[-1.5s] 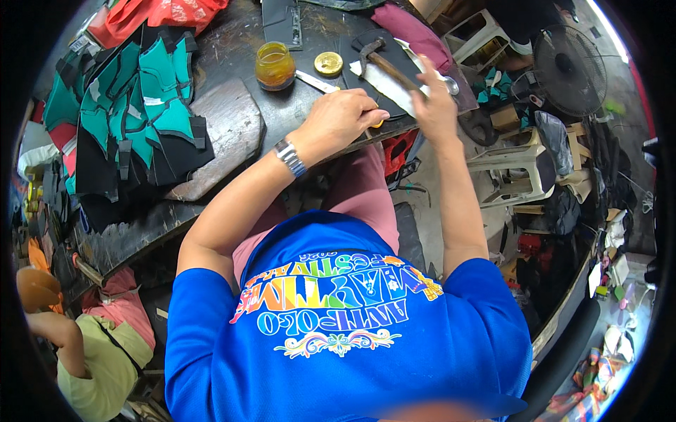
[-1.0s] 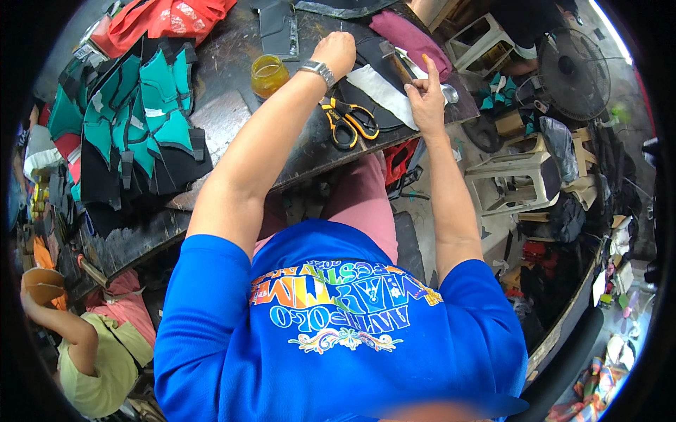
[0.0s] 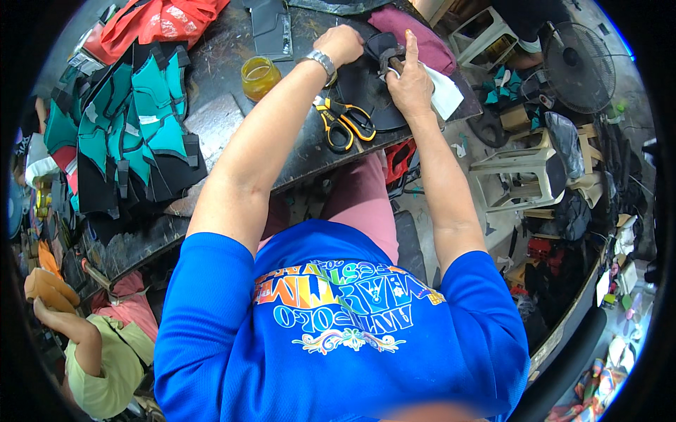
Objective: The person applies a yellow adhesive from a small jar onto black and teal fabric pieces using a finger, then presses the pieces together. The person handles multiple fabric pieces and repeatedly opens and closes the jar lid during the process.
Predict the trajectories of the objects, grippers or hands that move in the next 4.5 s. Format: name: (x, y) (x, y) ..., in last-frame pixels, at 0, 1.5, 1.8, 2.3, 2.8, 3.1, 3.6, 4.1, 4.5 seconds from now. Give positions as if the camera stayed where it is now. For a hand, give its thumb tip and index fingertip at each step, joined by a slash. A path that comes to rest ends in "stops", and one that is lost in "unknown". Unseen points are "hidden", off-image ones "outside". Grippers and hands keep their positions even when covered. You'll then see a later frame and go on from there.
small glass jar of yellow adhesive: (260, 79) (260, 79) (260, 79) (257, 83) (238, 91) stops
wooden-handled hammer: (395, 63) hidden (385, 94) stops
white fabric piece: (439, 93) (419, 95) stops
U-shaped teal and black fabric piece: (364, 90) (236, 204) (257, 184) (254, 185) (265, 182) (266, 186) (274, 195) (302, 200) (300, 203)
left hand: (361, 47)/(354, 43) (225, 139)/(216, 111) (249, 155)/(251, 140) (244, 157)/(248, 149) (256, 153)/(256, 146) (266, 155)/(266, 148) (271, 165)/(308, 165) (304, 195)/(314, 175) (301, 200)/(311, 178)
right hand: (393, 71)/(413, 32) (321, 49)/(312, 52) (249, 75)/(267, 60) (257, 62)/(261, 45) (283, 114)/(272, 60) (274, 134)/(267, 73) (288, 151)/(282, 75) (332, 153)/(306, 149) (325, 165)/(290, 161)

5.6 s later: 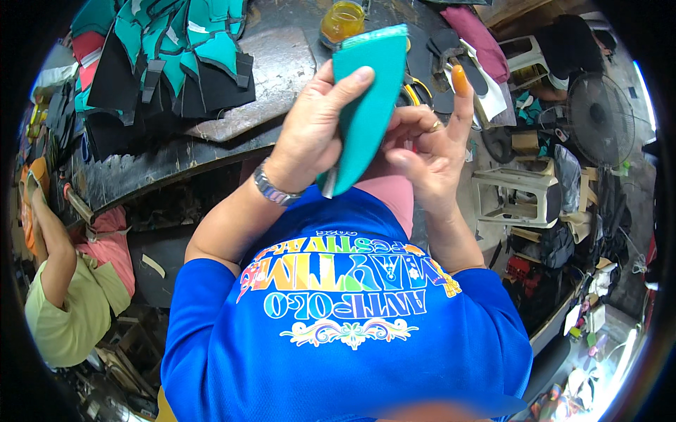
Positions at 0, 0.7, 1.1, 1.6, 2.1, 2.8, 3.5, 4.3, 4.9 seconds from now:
U-shaped teal and black fabric piece: (364, 111) (339, 151) (308, 90) (330, 90) (330, 89) (304, 94) (483, 82) (474, 72) (476, 73)
left hand: (364, 73)/(374, 61) (254, 78)/(291, 81) (302, 56)/(309, 39) (352, 56)/(358, 34) (353, 53)/(361, 32) (264, 8)/outside (233, 46)/(260, 70) (293, 101)/(296, 96) (347, 51)/(323, 2)
right hand: (393, 149)/(454, 75) (410, 121)/(466, 84) (406, 111)/(435, 77) (389, 44)/(369, 23) (386, 41)/(370, 16) (447, 92)/(499, 67) (500, 88)/(547, 86) (489, 81)/(537, 80) (379, 47)/(397, 7)

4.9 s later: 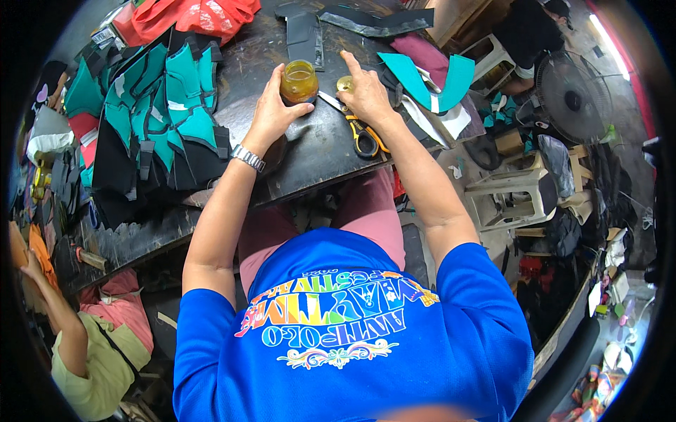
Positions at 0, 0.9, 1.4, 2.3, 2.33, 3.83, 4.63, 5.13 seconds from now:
U-shaped teal and black fabric piece: (383, 104) (383, 104) (387, 107) (255, 153) (246, 160) (276, 183) (281, 185) (282, 189)
left hand: (310, 105)/(280, 63) (374, 149)/(371, 128) (380, 93)/(356, 67) (227, 107)/(228, 104) (223, 116)/(218, 107) (276, 159)/(280, 133) (288, 163)/(291, 134) (289, 164)/(295, 132)
right hand: (339, 94)/(347, 52) (437, 103)/(479, 87) (420, 113)/(436, 84) (421, 107)/(442, 79) (420, 106)/(442, 79) (305, 67)/(298, 65) (332, 96)/(317, 87) (315, 125)/(293, 117)

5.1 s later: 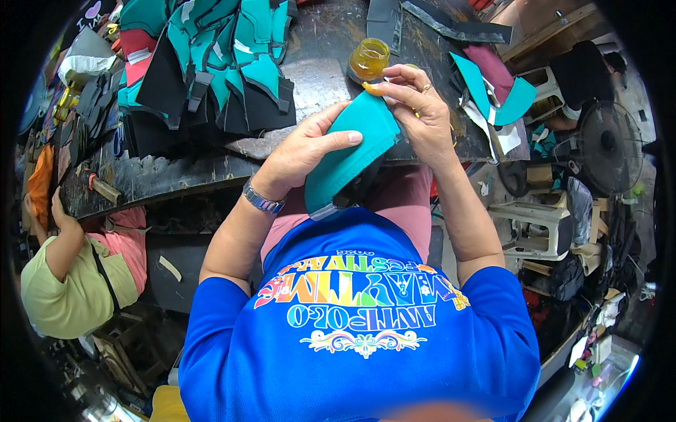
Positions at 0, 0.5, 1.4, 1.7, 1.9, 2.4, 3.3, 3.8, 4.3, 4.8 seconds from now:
U-shaped teal and black fabric piece: (346, 156) (346, 155) (317, 148) (320, 146) (320, 147) (319, 145) (317, 153) (309, 160) (297, 138) (290, 105)
left hand: (360, 134)/(367, 105) (359, 130)/(367, 106) (319, 120)/(324, 93) (325, 120)/(328, 92) (326, 120)/(328, 91) (324, 113)/(329, 87) (323, 124)/(335, 95) (309, 100)/(324, 74) (194, 118)/(315, 63) (314, 113)/(320, 99)
right hand: (389, 104)/(373, 89) (395, 118)/(383, 108) (392, 117)/(406, 91) (392, 118)/(405, 92) (392, 117)/(403, 91) (383, 105)/(374, 83) (373, 112)/(354, 98) (391, 135)/(403, 76) (392, 127)/(421, 64) (378, 84)/(384, 44)

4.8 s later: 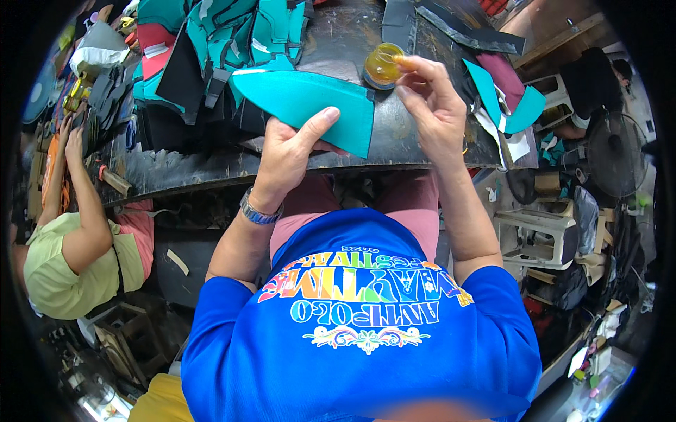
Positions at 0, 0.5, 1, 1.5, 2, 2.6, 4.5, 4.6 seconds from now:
U-shaped teal and black fabric piece: (308, 105) (321, 98) (324, 93) (325, 85) (499, 91) (474, 121) (481, 118) (481, 118)
left hand: (332, 114)/(337, 101) (337, 95)/(345, 77) (341, 88)/(354, 79) (345, 92)/(357, 76) (510, 102)/(509, 107) (493, 140)/(496, 134) (390, 87)/(372, 43) (391, 88)/(375, 46)
right hand: (394, 89)/(402, 51) (396, 102)/(381, 83) (397, 124)/(378, 112) (410, 158)/(414, 141) (509, 160)/(539, 148) (493, 158)/(516, 149) (418, 79)/(423, 48) (417, 75)/(427, 44)

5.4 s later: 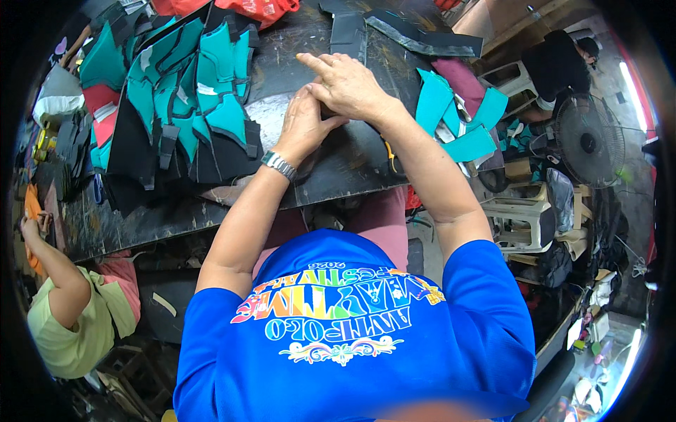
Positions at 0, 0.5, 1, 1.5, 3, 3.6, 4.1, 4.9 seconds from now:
small glass jar of yellow adhesive: hidden hidden (328, 112) (352, 58) (300, 41) (282, 57) (289, 60) (289, 60)
gold jar lid: hidden hidden (334, 82) (379, 1) (306, 6) (278, 46) stops
left hand: (346, 117)/(328, 84) (324, 132)/(316, 102) (345, 135)/(328, 96) (341, 60)/(375, 70) (336, 68)/(293, 42) (302, 71)/(260, 65) (309, 125)/(286, 114) (329, 144)/(324, 140)
right hand: (309, 87)/(303, 57) (302, 102)/(301, 76) (323, 99)/(314, 66) (373, 26)/(321, 22) (321, 43)/(323, 23) (406, 103)/(419, 51) (494, 138)/(494, 97) (471, 144)/(461, 106)

